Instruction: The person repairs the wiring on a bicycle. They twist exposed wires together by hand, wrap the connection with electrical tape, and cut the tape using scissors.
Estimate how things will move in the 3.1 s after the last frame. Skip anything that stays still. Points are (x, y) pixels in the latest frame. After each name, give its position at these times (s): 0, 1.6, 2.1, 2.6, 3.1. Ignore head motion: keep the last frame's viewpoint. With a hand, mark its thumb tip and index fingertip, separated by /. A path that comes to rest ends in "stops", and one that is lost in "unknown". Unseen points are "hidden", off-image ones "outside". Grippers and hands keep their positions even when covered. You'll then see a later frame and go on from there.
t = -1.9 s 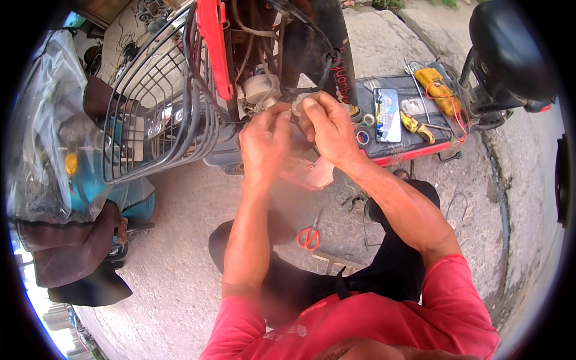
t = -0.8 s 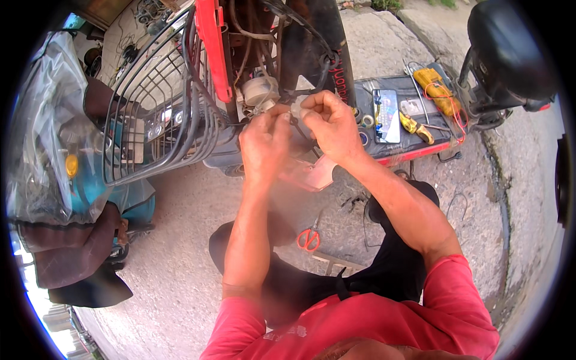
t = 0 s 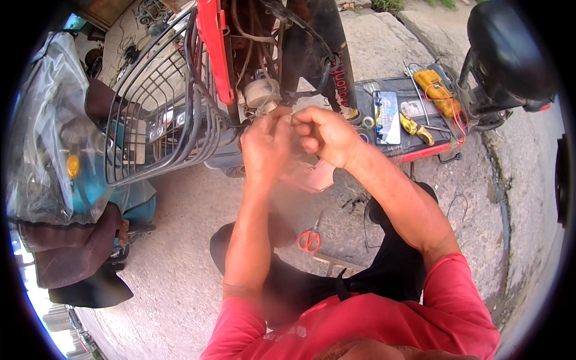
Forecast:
left hand: (281, 118)/(282, 113) (283, 132)/(281, 130) (286, 136)/(284, 133) (288, 136)/(287, 133) (282, 130)/(282, 126)
right hand: (297, 114)/(296, 123) (293, 116)/(294, 131) (291, 121)/(291, 123) stops

